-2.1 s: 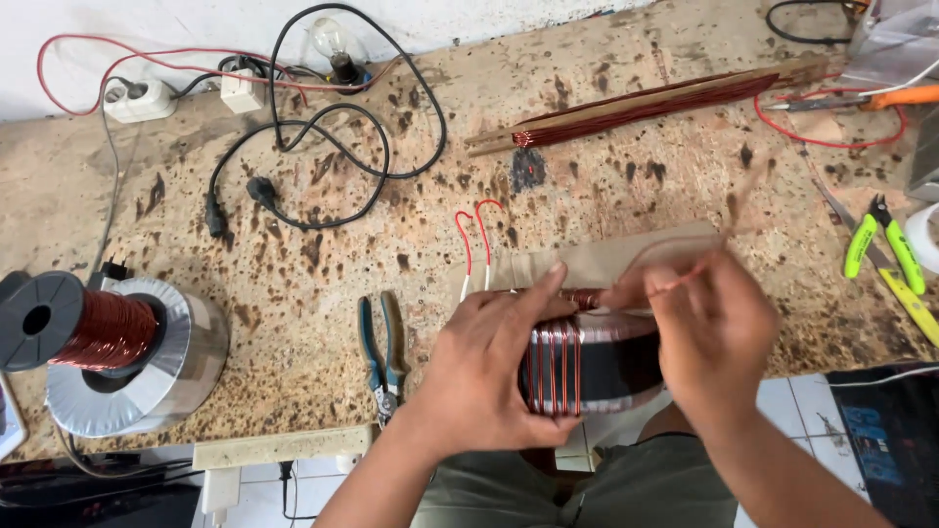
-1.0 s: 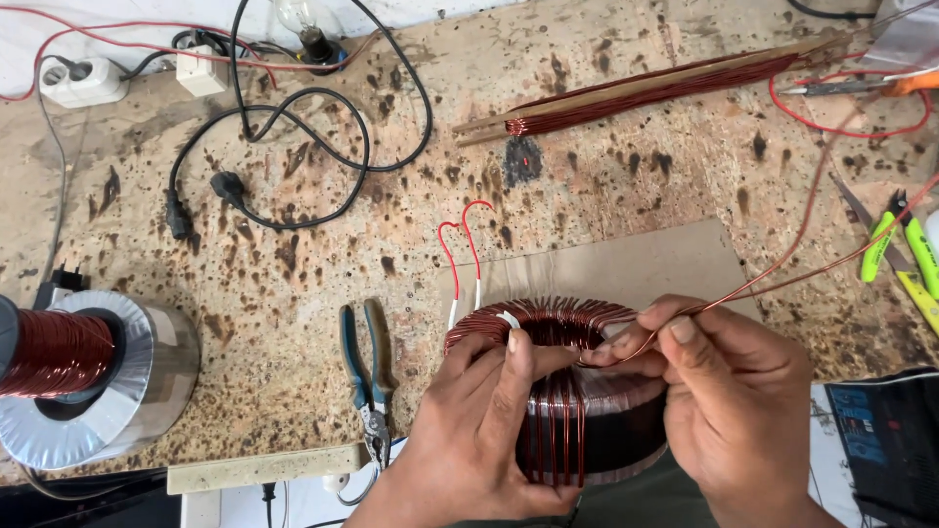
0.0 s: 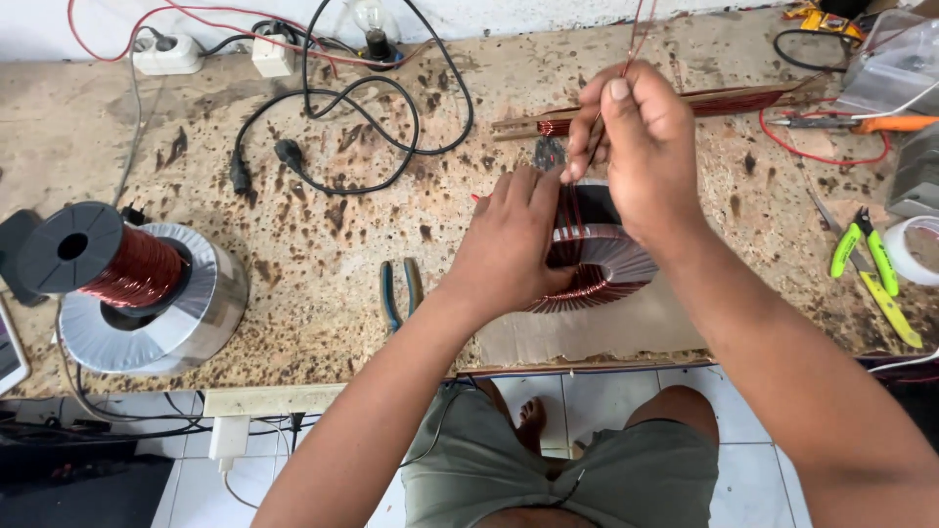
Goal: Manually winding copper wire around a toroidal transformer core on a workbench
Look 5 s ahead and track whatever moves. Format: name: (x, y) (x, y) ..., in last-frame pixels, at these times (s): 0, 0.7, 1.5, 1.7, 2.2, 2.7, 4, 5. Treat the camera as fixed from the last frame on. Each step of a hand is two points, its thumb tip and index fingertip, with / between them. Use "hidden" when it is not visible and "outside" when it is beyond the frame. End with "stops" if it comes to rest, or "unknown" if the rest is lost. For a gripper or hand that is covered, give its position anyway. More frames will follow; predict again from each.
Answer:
toroidal transformer core: (584, 246) (568, 254) (589, 244) (593, 243) (602, 236) (608, 233) (599, 240) (581, 241)
wooden shuttle wound with copper wire: (682, 106) (682, 106) (682, 106) (682, 106) (682, 106) (682, 106) (669, 119) (760, 153)
loose copper wire strand: (631, 59) (659, 137) (698, 291) (675, 297) (642, 297) (642, 311) (622, 417) (622, 417)
left hand: (578, 278)/(559, 172) (578, 270)/(577, 183) (587, 275)/(574, 181) (592, 273)/(581, 177) (589, 270)/(586, 171) (597, 275)/(586, 172) (592, 273)/(583, 180) (590, 261)/(580, 167)
right hand: (608, 86)/(585, 108) (631, 191)/(604, 210) (642, 343)/(611, 350) (618, 350)/(591, 354) (577, 326)/(555, 324) (568, 329)/(553, 326) (853, 80)/(854, 94) unknown

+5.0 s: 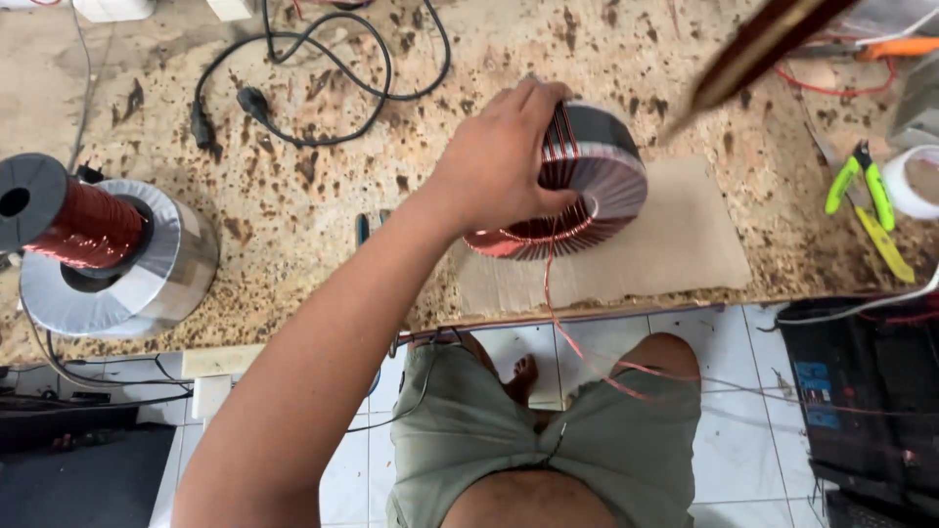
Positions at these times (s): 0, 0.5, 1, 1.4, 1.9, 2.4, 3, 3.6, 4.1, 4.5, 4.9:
toroidal transformer core: (565, 179) (569, 183) (555, 184) (570, 187) (572, 188) (559, 183) (570, 189) (576, 186) (578, 183) (581, 165) (576, 147)
wooden shuttle wound with copper wire: (765, 77) (848, 101) (878, 323) (630, 396) (541, 178) (651, 19) (659, 5) outside stops
loose copper wire strand: (587, 359) (587, 359) (587, 359) (587, 359) (587, 359) (587, 359) (587, 359) (605, 75) (592, 54) (549, 47) (537, 106)
left hand: (575, 201)/(563, 95) (580, 197)/(566, 88) (569, 179)/(553, 80) (581, 201)/(562, 94) (568, 217)/(559, 103) (546, 217)/(534, 104) (561, 219)/(559, 100) (564, 217)/(561, 103) (559, 214)/(559, 101) (580, 132)/(566, 94) (577, 143)/(564, 100)

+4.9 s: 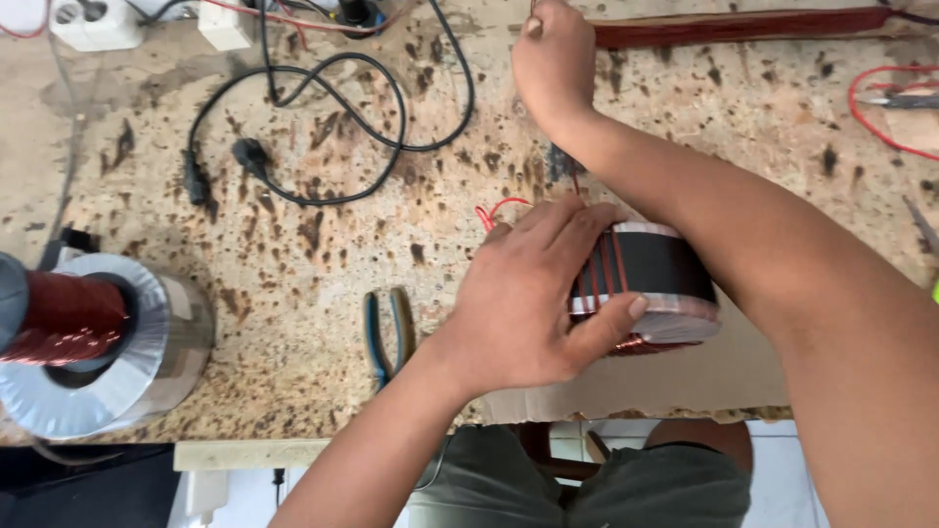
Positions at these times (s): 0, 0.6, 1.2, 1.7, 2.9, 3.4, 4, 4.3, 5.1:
toroidal transformer core: (631, 285) (611, 304) (607, 309) (603, 311) (601, 320) (600, 308) (600, 316) (600, 329) (597, 320)
loose copper wire strand: (572, 173) hidden hidden hidden hidden hidden hidden hidden (898, 513)
left hand: (634, 288)/(615, 213) (625, 310)/(623, 196) (620, 304)/(616, 195) (621, 304)/(614, 193) (629, 310)/(613, 197) (627, 307)/(615, 194) (624, 309)/(607, 193) stops
right hand: (548, 31)/(553, 42) outside/(865, 25) (850, 47)/(816, 25) (847, 30)/outside outside (774, 104)/(808, 61) outside (827, 94)/(901, 59) (662, 201)/(652, 189)

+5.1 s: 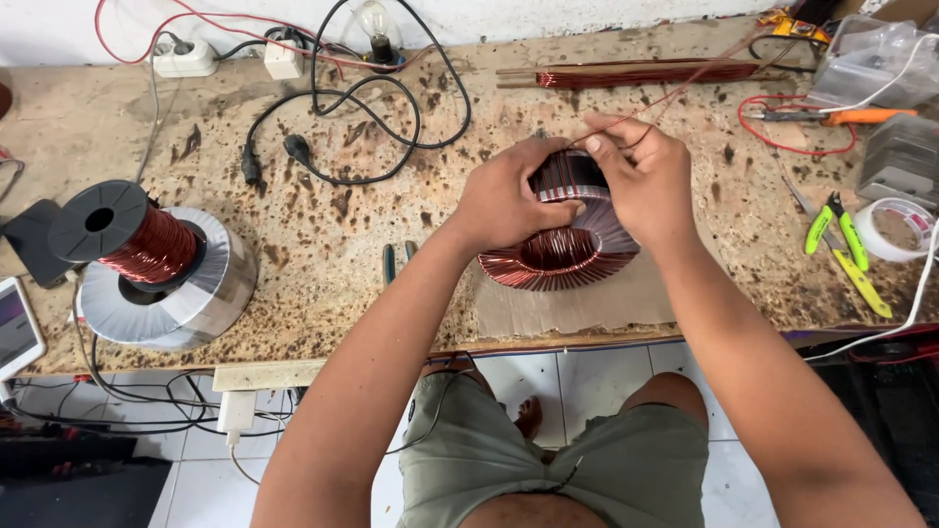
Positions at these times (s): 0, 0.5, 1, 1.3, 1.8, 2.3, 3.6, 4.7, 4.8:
toroidal transformer core: (562, 223) (578, 243) (576, 267) (575, 263) (581, 250) (566, 222) stops
loose copper wire strand: (646, 120) (676, 138) (690, 169) (683, 188) (690, 162) (607, 39) (599, 135) (598, 90) (597, 95)
left hand: (578, 209)/(563, 140) (577, 278)/(574, 192) (583, 318)/(568, 210) (587, 332)/(555, 199) (585, 291)/(580, 214) (562, 225)/(555, 153) (577, 213)/(567, 146) stops
right hand: (597, 137)/(590, 130) (616, 167)/(605, 167) (615, 223)/(610, 210) (627, 225)/(617, 220) (661, 188)/(630, 188) (590, 53)/(576, 88) (613, 133)/(612, 140) (575, 137)/(584, 131) (578, 136)/(592, 133)

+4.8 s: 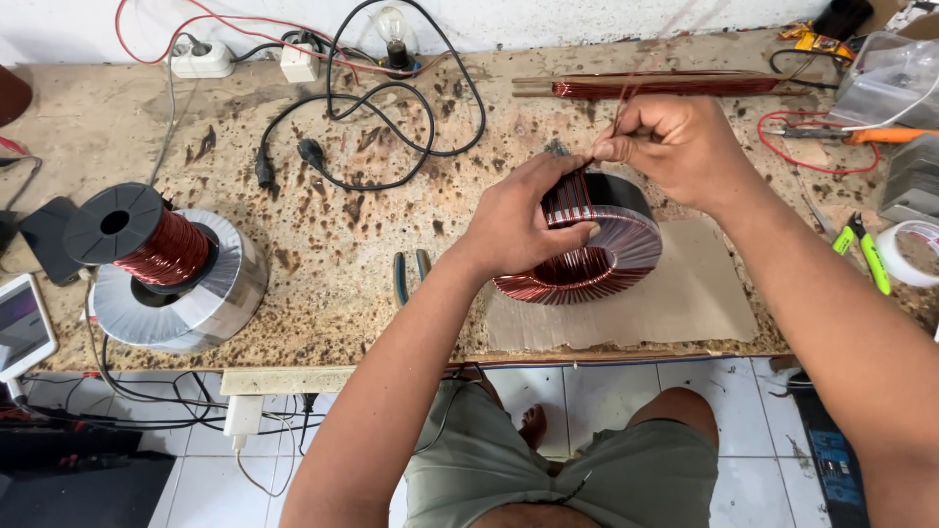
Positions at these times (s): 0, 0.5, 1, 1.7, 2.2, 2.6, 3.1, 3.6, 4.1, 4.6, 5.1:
toroidal transformer core: (581, 236) (582, 236) (581, 239) (580, 238) (573, 236) (591, 229) (597, 223) (605, 225) (610, 222) (606, 235) (601, 238)
loose copper wire strand: (619, 110) (617, 105) (629, 118) (637, 87) (691, 180) (706, 221) (675, 274) (682, 294) (669, 284) (679, 326) (690, 348)
left hand: (594, 228)/(583, 159) (593, 227)/(585, 159) (591, 228)/(584, 160) (592, 229)/(582, 159) (596, 227)/(594, 171) (597, 226)/(595, 173) (594, 221)/(590, 160) (600, 243)/(596, 161) (596, 261)/(589, 169) (591, 260)/(585, 174) (582, 269)/(576, 178)
right hand: (598, 150)/(613, 148) (606, 120)/(602, 119) (645, 109)/(680, 70) (619, 104)/(600, 87) (658, 200)/(636, 208) (668, 271)/(639, 281) (620, 310)/(595, 314) (592, 310)/(573, 308) (582, 308)/(564, 306) (593, 335)/(560, 304) (865, 76)/(857, 93)

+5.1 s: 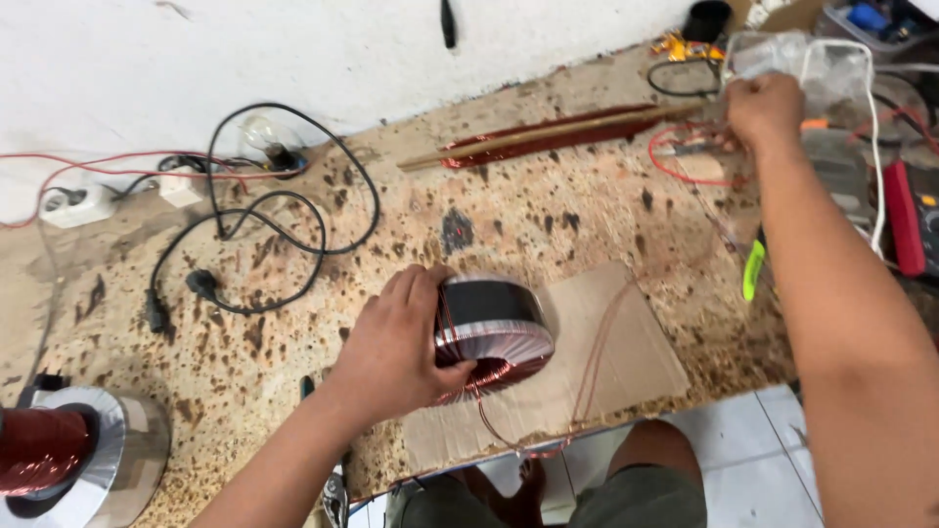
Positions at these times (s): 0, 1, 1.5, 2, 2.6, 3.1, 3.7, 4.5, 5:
toroidal transformer core: (484, 334) (465, 342) (454, 329) (456, 333) (452, 329) (453, 315) (464, 328) (446, 350) (456, 343)
wooden shuttle wound with copper wire: (558, 135) (571, 216) (582, 281) (660, 377) (793, 524) outside outside (501, 196) (509, 179)
loose copper wire strand: (565, 433) (565, 433) (565, 433) (565, 433) (565, 433) (565, 433) (565, 433) (565, 433) (467, 230)
left hand: (471, 373)/(445, 276) (470, 360)/(445, 271) (463, 328)/(441, 267) (462, 326)/(443, 272) (462, 322)/(435, 259) (457, 303)/(422, 237) (481, 339)/(448, 261) (444, 374)/(415, 276) (457, 378)/(426, 274)

